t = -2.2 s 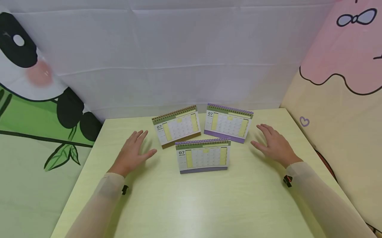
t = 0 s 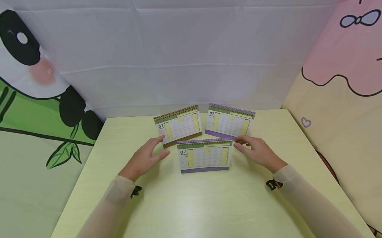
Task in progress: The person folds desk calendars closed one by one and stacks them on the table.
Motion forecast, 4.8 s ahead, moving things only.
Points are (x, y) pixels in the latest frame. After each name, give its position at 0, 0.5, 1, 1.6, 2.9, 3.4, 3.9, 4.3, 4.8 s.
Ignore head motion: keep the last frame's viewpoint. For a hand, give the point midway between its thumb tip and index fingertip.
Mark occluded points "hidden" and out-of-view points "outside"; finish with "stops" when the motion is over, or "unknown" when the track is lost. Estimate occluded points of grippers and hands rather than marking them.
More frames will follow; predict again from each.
left hand: (163, 142) (168, 145) (175, 145) (179, 147) (176, 145) (175, 143) stops
right hand: (228, 142) (226, 142) (226, 138) (225, 137) (221, 138) (221, 137) (220, 133) stops

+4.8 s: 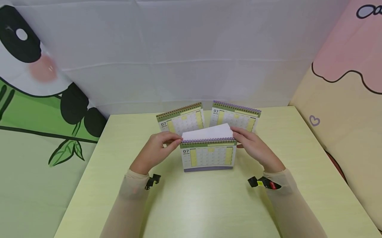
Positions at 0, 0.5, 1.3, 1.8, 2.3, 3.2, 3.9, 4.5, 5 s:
purple desk calendar: (208, 153) (208, 152) (208, 148) (208, 147) (208, 147) (206, 147) (206, 145) (205, 144) (206, 141)
right hand: (224, 130) (225, 129) (227, 126) (227, 125) (228, 125) (227, 126) (228, 126) stops

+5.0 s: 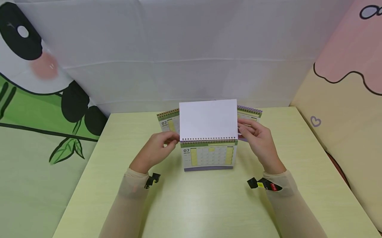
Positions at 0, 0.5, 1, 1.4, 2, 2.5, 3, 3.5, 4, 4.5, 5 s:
purple desk calendar: (208, 142) (208, 142) (208, 142) (207, 145) (208, 146) (208, 147) (208, 148) (208, 148) (208, 150) (208, 152) (207, 159)
right hand: (232, 124) (232, 125) (232, 125) (232, 129) (233, 129) (234, 128) (235, 129) (235, 130) stops

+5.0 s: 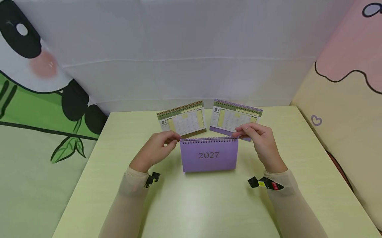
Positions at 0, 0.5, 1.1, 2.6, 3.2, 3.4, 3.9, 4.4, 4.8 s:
purple desk calendar: (209, 155) (209, 154) (209, 154) (209, 153) (208, 151) (208, 150) (209, 148) (212, 144) (213, 143)
left hand: (174, 141) (174, 141) (174, 141) (173, 140) (172, 140) (173, 140) (176, 145) (179, 146) (183, 146)
right hand: (233, 128) (228, 131) (220, 143) (222, 144) (222, 142) (222, 143) (224, 141) (226, 138) (226, 134)

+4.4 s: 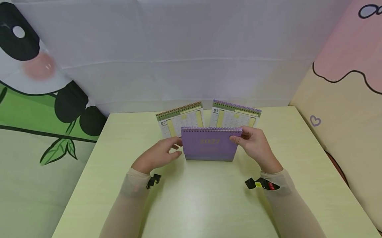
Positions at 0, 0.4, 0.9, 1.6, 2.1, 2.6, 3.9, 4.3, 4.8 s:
right hand: (225, 138) (225, 135) (226, 132) (227, 130) (228, 131) (229, 130) (229, 127) stops

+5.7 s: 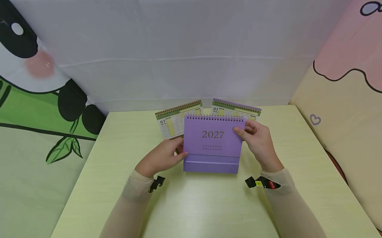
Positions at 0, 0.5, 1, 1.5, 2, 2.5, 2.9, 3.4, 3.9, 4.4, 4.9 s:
purple desk calendar: (213, 144) (213, 145) (213, 146) (212, 148) (211, 151) (210, 152) (209, 153) (208, 154) (208, 154) stops
right hand: (228, 126) (228, 126) (228, 127) (227, 128) (227, 128) (229, 131) (228, 132) (227, 133) (226, 134) (226, 135) (224, 137)

